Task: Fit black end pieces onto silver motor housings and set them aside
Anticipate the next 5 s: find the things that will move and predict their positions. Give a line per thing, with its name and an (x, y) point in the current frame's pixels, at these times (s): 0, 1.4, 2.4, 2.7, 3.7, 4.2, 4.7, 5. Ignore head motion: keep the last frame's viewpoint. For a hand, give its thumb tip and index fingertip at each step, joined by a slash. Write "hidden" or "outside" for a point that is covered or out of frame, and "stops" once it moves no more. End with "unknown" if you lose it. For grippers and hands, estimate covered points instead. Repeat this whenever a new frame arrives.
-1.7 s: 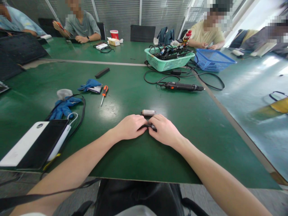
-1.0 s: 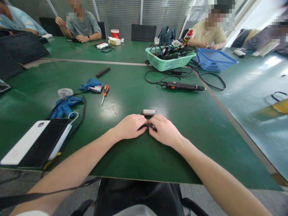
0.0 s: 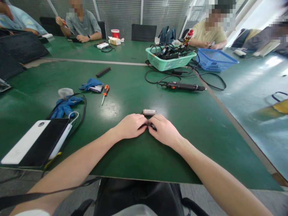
silver cylindrical motor with black end: (152, 125) (151, 126) (150, 127) (150, 127) (153, 126) (180, 111) (190, 115) (201, 120)
right hand: (150, 126)/(149, 127) (149, 126)/(148, 128) (148, 127)/(147, 129) (149, 127)/(148, 130) (152, 126)/(151, 128) (178, 113)/(178, 113) unknown

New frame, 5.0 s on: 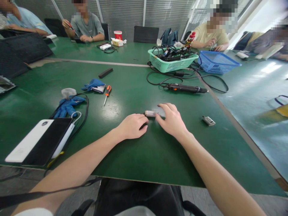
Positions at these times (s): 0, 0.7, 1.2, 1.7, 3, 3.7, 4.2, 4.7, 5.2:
silver cylindrical motor with black end: (150, 114) (151, 115) (151, 114) (151, 113) (151, 114) (151, 117) (152, 120) (152, 122) (152, 124)
left hand: (146, 126)/(146, 125) (144, 123)/(144, 123) (145, 122)/(144, 123) (144, 122)/(144, 123) (144, 122)/(144, 123) (143, 121)/(143, 120) (145, 122)/(145, 121) (145, 123)/(145, 123) (146, 125)/(145, 125)
right hand: (160, 113)/(159, 106) (151, 119)/(149, 112) (151, 119)/(150, 110) (167, 115)/(166, 105) (154, 117)/(151, 108) (154, 121)/(147, 113) (150, 123)/(148, 118) (150, 124)/(148, 120) (151, 126)/(148, 123)

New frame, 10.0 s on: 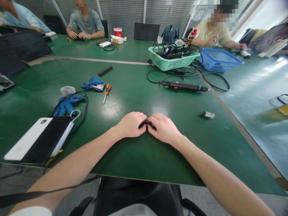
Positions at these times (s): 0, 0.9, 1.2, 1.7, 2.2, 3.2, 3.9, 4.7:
silver cylindrical motor with black end: (151, 125) (153, 125) (168, 113) (197, 107) (197, 108) (155, 121) (150, 119) (153, 112)
silver cylindrical motor with black end: (208, 115) (208, 115) (208, 115) hidden hidden (154, 115) (158, 113) (159, 120)
left hand: (145, 125)/(143, 125) (146, 125)/(145, 125) (145, 125)/(145, 125) (144, 126)/(144, 125) (144, 125)/(144, 125) (148, 125)/(152, 117) (144, 122)/(146, 119) (149, 116)/(151, 110)
right hand: (150, 125)/(148, 126) (151, 124)/(150, 126) (167, 114)/(166, 113) (193, 107)/(195, 108) (191, 107)/(198, 108) (156, 126)/(150, 115) (158, 115)/(154, 115) (157, 126)/(152, 120)

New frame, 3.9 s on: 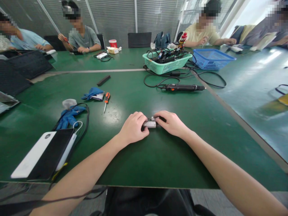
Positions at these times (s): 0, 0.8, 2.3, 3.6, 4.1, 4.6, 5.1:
silver cylindrical motor with black end: (150, 124) (152, 116) stops
silver cylindrical motor with black end: (156, 118) (157, 125) (155, 128) stops
left hand: (145, 127)/(146, 124) (149, 121)/(151, 115) (149, 131)/(148, 129) stops
right hand: (157, 119)/(154, 119) (158, 130)/(152, 125) (156, 132)/(154, 128) (154, 132)/(152, 128) (154, 132)/(152, 130) stops

